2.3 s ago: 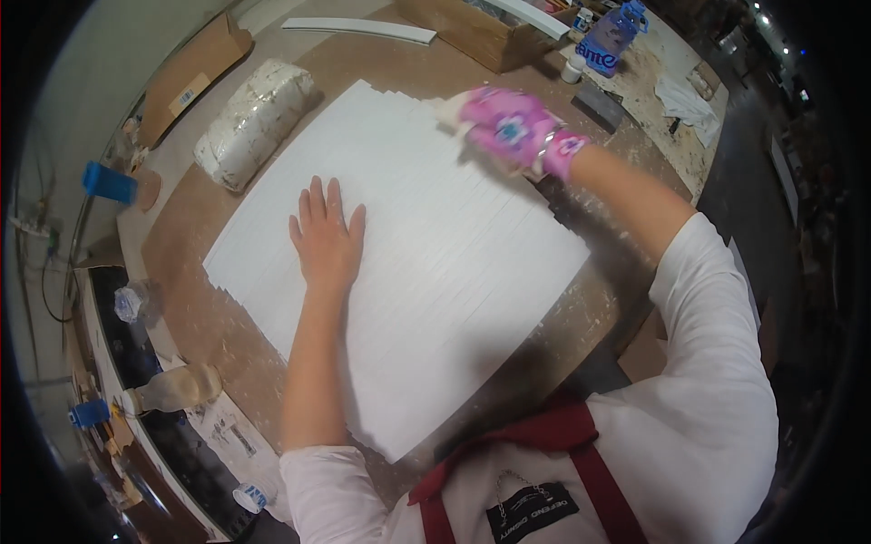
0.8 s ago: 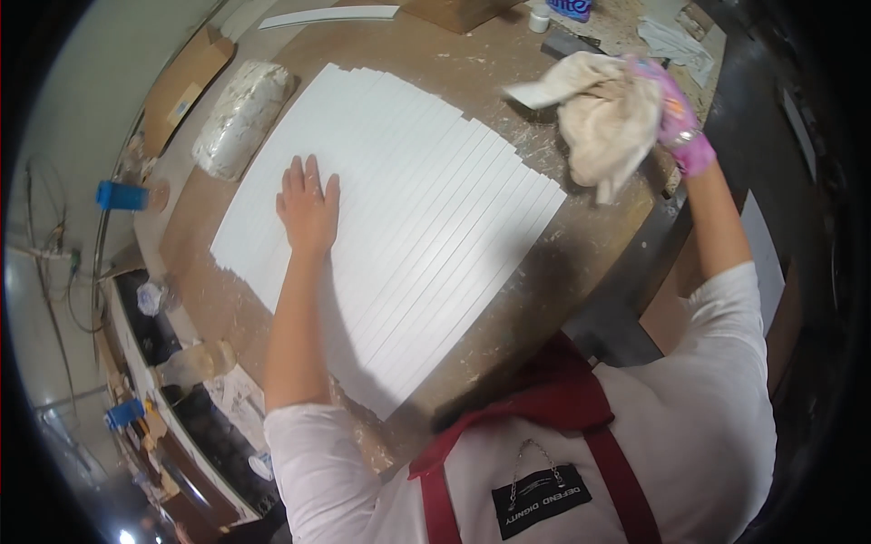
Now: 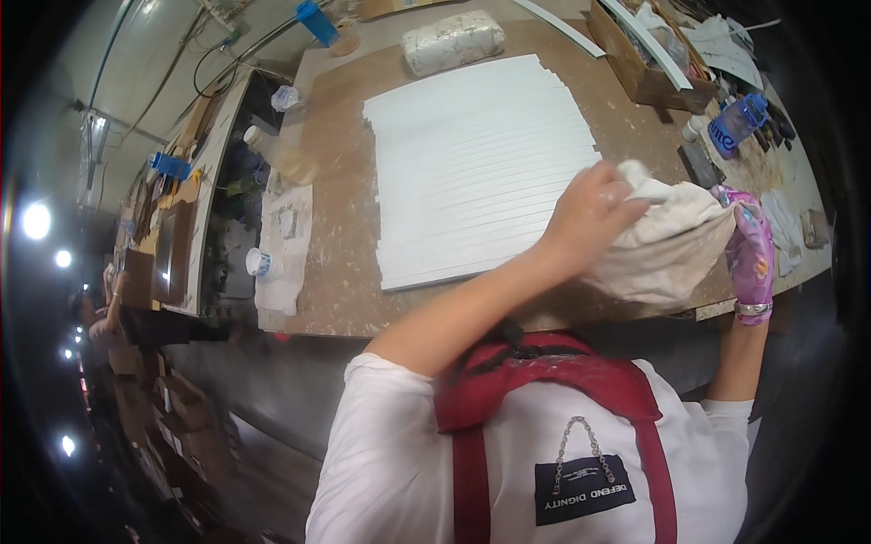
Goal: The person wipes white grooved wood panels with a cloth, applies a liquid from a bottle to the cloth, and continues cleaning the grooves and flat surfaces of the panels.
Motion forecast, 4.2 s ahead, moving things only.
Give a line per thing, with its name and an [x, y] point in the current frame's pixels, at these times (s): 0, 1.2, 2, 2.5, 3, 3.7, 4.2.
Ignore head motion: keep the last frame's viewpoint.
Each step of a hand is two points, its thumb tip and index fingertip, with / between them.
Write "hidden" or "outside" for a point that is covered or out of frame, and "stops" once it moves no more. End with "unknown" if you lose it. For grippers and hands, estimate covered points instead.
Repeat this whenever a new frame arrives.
off-white wiping cloth: [660, 238] [551, 234] [493, 53] [452, 50] [454, 143] [550, 178] [672, 288]
left hand: [635, 208]/[628, 205] [524, 247]/[533, 230] [418, 300]/[390, 259] [415, 299]/[388, 260] [348, 268]/[332, 248] [474, 158]/[479, 142] [575, 268]/[582, 262]
right hand: [743, 214]/[730, 202] [550, 231]/[540, 206] [479, 83]/[483, 90] [446, 92]/[444, 90] [479, 135]/[466, 137] [621, 223]/[622, 184] [714, 270]/[705, 224]

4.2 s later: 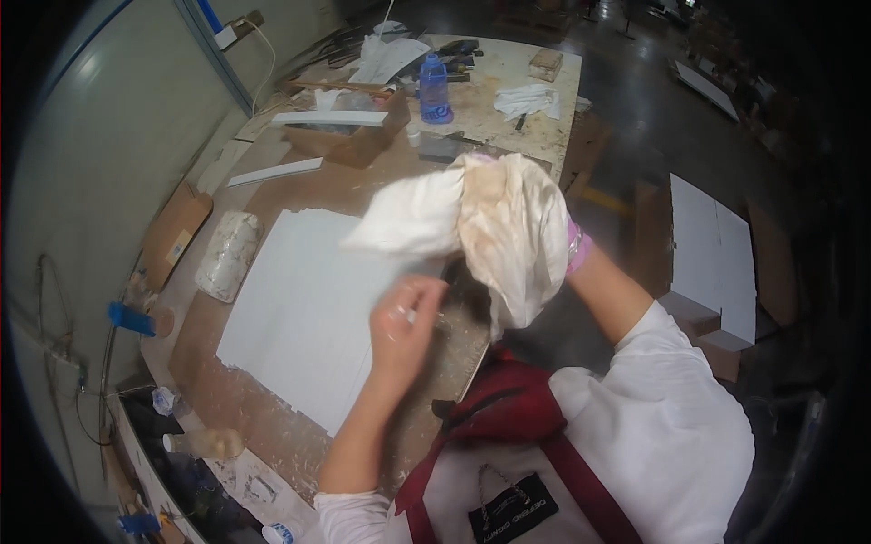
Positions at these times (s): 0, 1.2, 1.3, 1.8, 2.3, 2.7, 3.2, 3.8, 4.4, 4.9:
off-white wiping cloth: [497, 224] [460, 171] [464, 175] [478, 152] [416, 241] [414, 218] [416, 237] [393, 178] [334, 355] [346, 338]
left hand: [436, 293]/[437, 285] [333, 96]/[348, 111] [331, 95]/[355, 112] [470, 236]/[463, 218] [391, 203]/[400, 216] [334, 172]/[340, 179] [381, 215]/[363, 211] [301, 130]/[318, 131] [201, 239]/[224, 233] [278, 353]/[298, 335]
right hand: [501, 182]/[468, 172] [529, 88]/[475, 73] [517, 40]/[463, 58] [466, 57]/[424, 23] [548, 144]/[542, 131] [443, 203]/[437, 177] [438, 256]/[438, 243] [489, 180]/[490, 119] [386, 337]/[373, 335] [358, 302]/[339, 310]

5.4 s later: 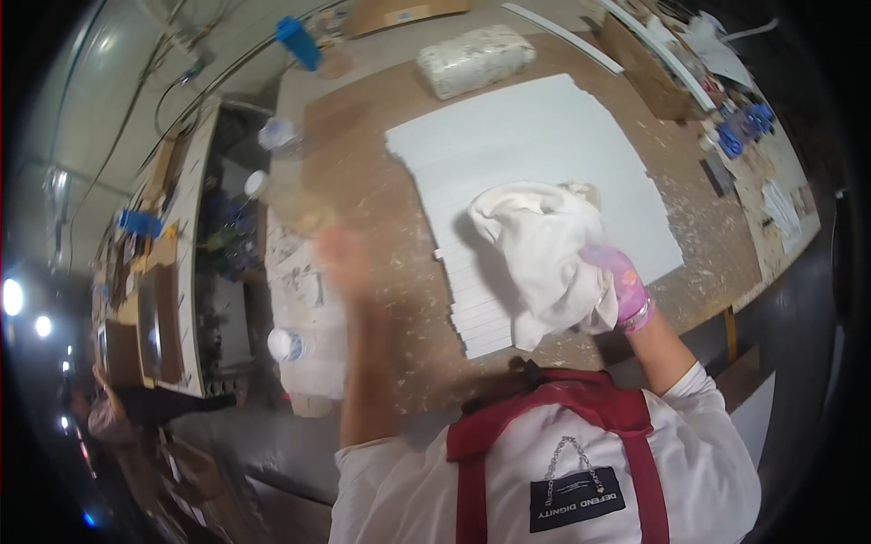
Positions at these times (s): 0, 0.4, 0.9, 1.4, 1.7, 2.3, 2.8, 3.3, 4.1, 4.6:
off-white wiping cloth: [542, 256] [569, 253] [579, 262] [580, 262] [579, 263] [577, 264] [580, 267] [572, 262] [679, 214] [507, 195]
clear bottle of yellowish liquid: [293, 204] [296, 203] [529, 236] [517, 195] [514, 194] [515, 199] [516, 228] [510, 226] [296, 211] [294, 213]
left hand: [363, 228]/[338, 219] [317, 204]/[274, 200] [474, 247]/[502, 208] [476, 198]/[514, 166] [473, 195]/[514, 169] [470, 197]/[513, 174] [475, 228]/[514, 203] [494, 243]/[502, 202] [317, 225]/[277, 228] [425, 135]/[411, 116]
right hand: [589, 250]/[576, 245] [609, 254]/[596, 247] [612, 256]/[590, 240] [608, 260]/[599, 248] [604, 274]/[602, 260] [594, 280]/[590, 267] [611, 264]/[602, 252] [604, 264]/[592, 254] [714, 226]/[704, 215] [522, 235]/[508, 205]

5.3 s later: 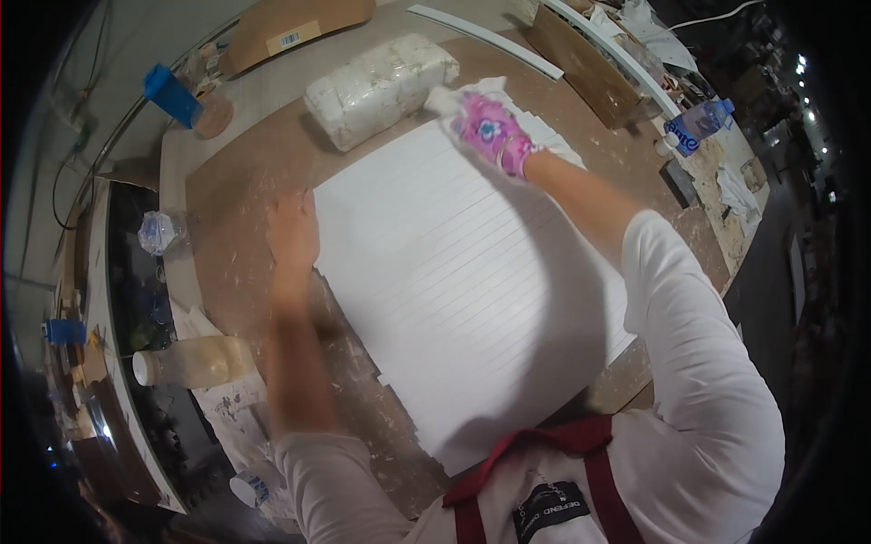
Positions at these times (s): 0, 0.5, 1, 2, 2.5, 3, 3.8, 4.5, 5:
off-white wiping cloth: [460, 109] [484, 89] [504, 108] [364, 146] [401, 129] [417, 116] [315, 204] [545, 116] [318, 258]
left hand: [300, 201]/[299, 194] [298, 206]/[296, 194] [290, 210]/[289, 199] [239, 222]/[261, 199] [260, 211]/[259, 202] [257, 216]/[258, 204] [254, 222]/[252, 208] [262, 215]/[257, 202] [279, 265]/[289, 250]
right hand: [432, 143]/[438, 133] [465, 111]/[468, 101] [506, 125]/[508, 119] [373, 176]/[377, 142] [391, 164]/[390, 132] [396, 151]/[395, 142] [346, 223]/[336, 184] [544, 129]/[546, 121] [364, 282]/[347, 241]

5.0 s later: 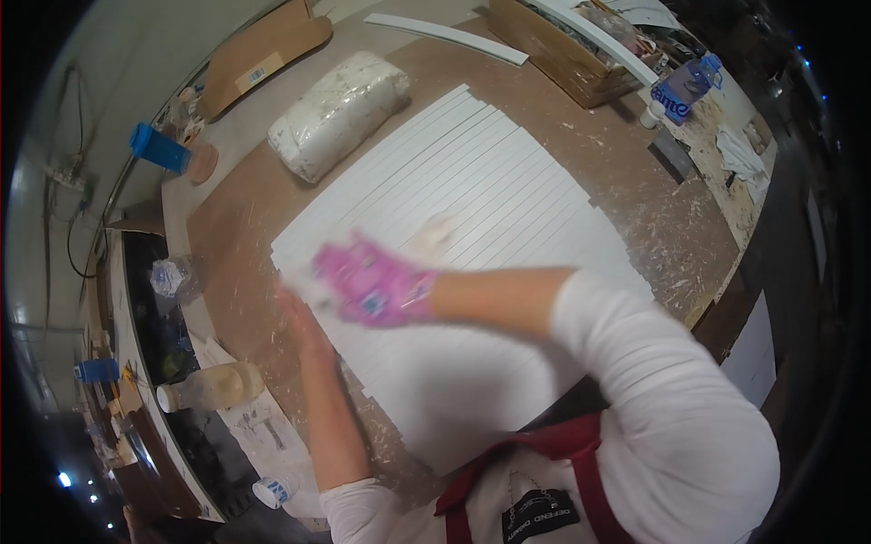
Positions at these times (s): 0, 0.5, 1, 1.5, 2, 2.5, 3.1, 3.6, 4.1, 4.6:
off-white wiping cloth: [310, 276] [358, 240] [416, 210] [377, 282] [377, 362] [375, 410] [438, 294] [533, 272] [594, 266] [597, 224]
left hand: [277, 285]/[290, 267] [299, 300]/[304, 273] [366, 329]/[337, 298] [363, 333]/[325, 303] [424, 448]/[371, 415] [459, 450]/[401, 432] [456, 448]/[398, 430] [459, 444]/[397, 421] [447, 439]/[394, 422] [433, 436]/[378, 422]
right hand: [355, 295]/[336, 258] [389, 266]/[377, 234] [447, 239]/[438, 198] [413, 331]/[393, 282] [437, 370]/[409, 322] [403, 366]/[383, 341] [466, 321]/[451, 274] [548, 309]/[529, 275] [594, 312]/[599, 262] [608, 258]/[611, 237]

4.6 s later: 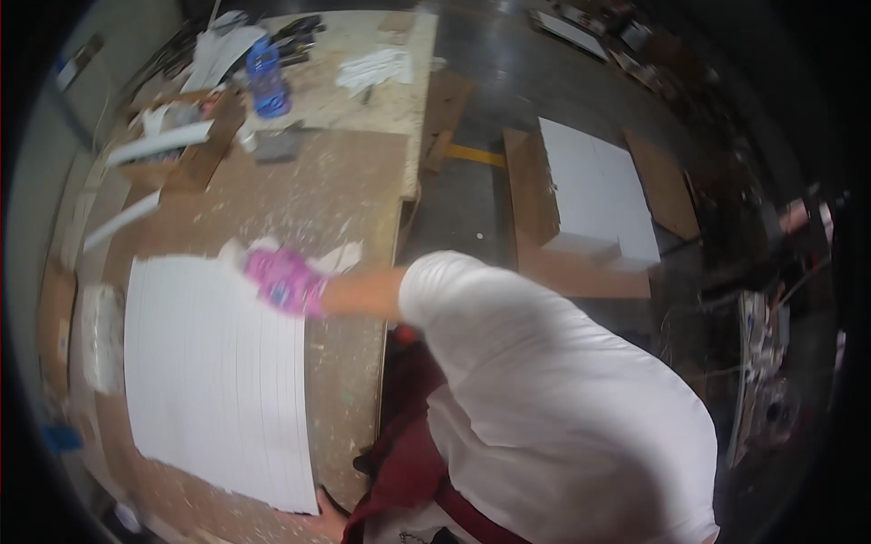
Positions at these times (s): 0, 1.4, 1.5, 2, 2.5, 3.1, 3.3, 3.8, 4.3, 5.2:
off-white wiping cloth: [245, 265] [274, 180] stops
main set of white wood slats: [231, 374] [231, 374] [231, 374] [231, 374] [231, 374] [231, 374] [231, 374] [257, 381] [274, 385] [295, 386]
left hand: [311, 489]/[269, 507] [182, 502]/[183, 500] [158, 473]/[160, 479] [137, 432]/[132, 438] [134, 433]/[122, 438] [189, 437]/[177, 440] [186, 434]/[161, 438] [218, 467]/[208, 466] [233, 465]/[221, 467] [256, 489]/[237, 490]
right hand: [269, 277]/[257, 264] [181, 259]/[164, 243] [161, 276]/[144, 260] [145, 287]/[137, 265] [146, 254]/[137, 231] [180, 264]/[174, 244] [181, 260]/[173, 241] [215, 256]/[220, 244] [221, 262]/[226, 253] [274, 265]/[264, 242]

